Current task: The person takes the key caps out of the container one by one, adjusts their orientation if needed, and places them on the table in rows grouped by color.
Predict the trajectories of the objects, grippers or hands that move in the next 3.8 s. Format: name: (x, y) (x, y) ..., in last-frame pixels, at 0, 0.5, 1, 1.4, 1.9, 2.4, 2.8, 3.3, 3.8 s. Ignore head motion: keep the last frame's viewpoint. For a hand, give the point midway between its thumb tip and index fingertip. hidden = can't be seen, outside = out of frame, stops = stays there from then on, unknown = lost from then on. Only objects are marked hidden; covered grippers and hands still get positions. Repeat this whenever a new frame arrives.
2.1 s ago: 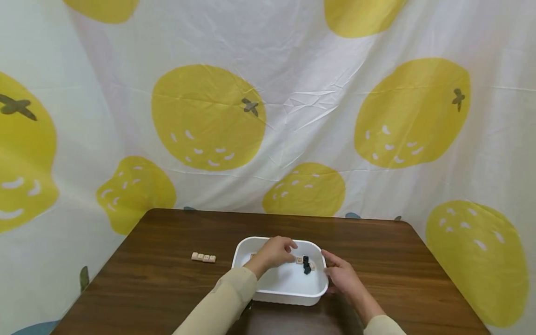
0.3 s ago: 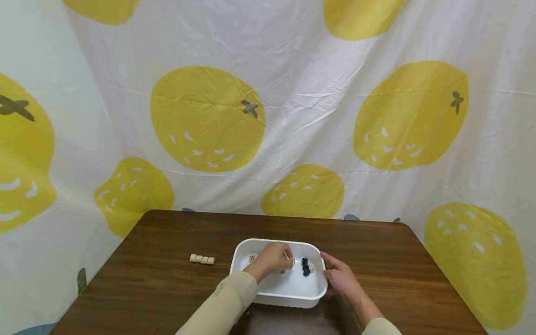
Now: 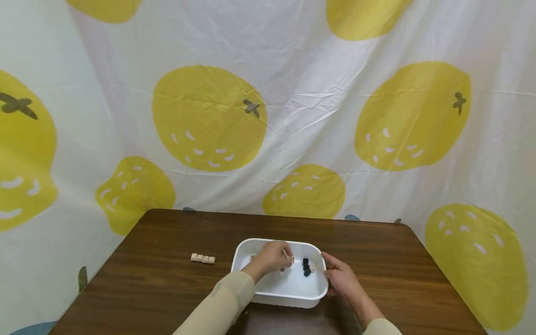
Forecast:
beige key cap: (291, 259) (290, 259) (282, 253) (271, 246) (249, 240) (221, 233) (197, 239) (187, 251) (187, 256)
left hand: (292, 257) (293, 255) (287, 250) (274, 243) (254, 236) (227, 230) (205, 235) (194, 247) (195, 252)

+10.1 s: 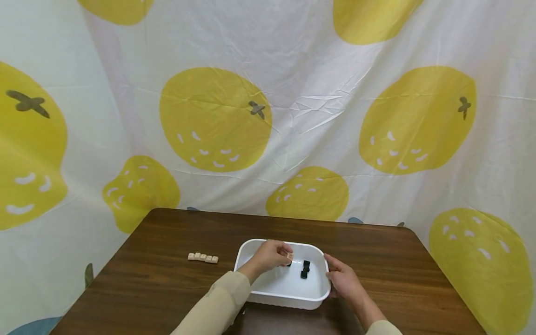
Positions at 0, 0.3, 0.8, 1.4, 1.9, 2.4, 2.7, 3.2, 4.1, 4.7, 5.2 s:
beige key cap: (290, 256) (289, 255) (286, 254) (285, 252) (281, 251) (261, 238) (234, 232) (193, 238) (182, 256) stops
left hand: (293, 254) (293, 251) (291, 251) (289, 250) (285, 247) (266, 236) (240, 229) (201, 236) (191, 252) (194, 250) (200, 237)

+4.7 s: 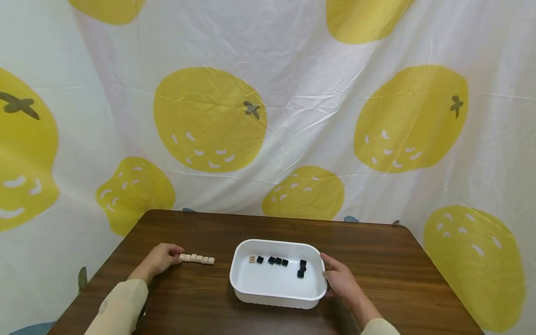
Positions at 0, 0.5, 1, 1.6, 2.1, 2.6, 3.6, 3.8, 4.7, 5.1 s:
beige key cap: (252, 260) (252, 260) (252, 260) (252, 260) (253, 259) (254, 257) (266, 247) stops
left hand: (191, 251) (196, 238) (242, 238) (259, 251) (257, 256) (258, 254) (270, 244) stops

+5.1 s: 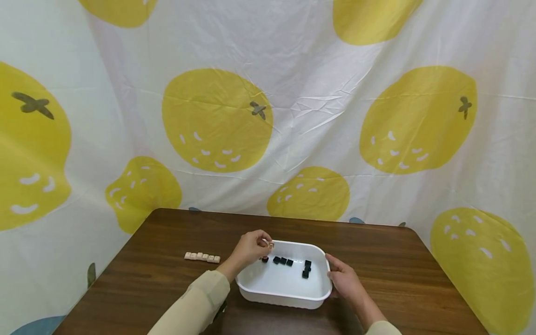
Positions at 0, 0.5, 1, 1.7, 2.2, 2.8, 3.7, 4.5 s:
beige key cap: (271, 245) (270, 243) (266, 242) (234, 232) (206, 231) (180, 247) (182, 255) hidden
left hand: (275, 242) (275, 240) (270, 239) (240, 230) (214, 229) (188, 244) (190, 249) (213, 227)

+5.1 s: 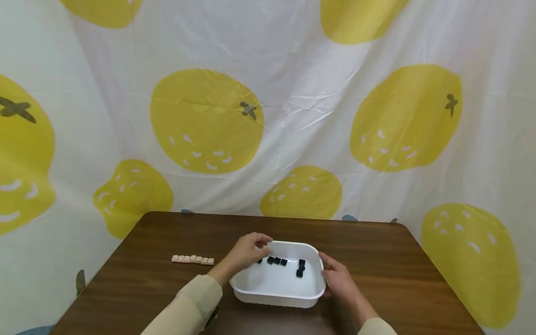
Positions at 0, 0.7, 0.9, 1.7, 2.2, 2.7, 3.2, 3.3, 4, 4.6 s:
black key cap: (299, 274) (299, 274) (300, 274) (295, 265) (289, 259) (283, 255) (275, 253) (273, 251) (231, 247) (208, 274)
left hand: (274, 241) (299, 264) (298, 266) (295, 262) (290, 256) (288, 251) (279, 249) (276, 248) (238, 244) (216, 269)

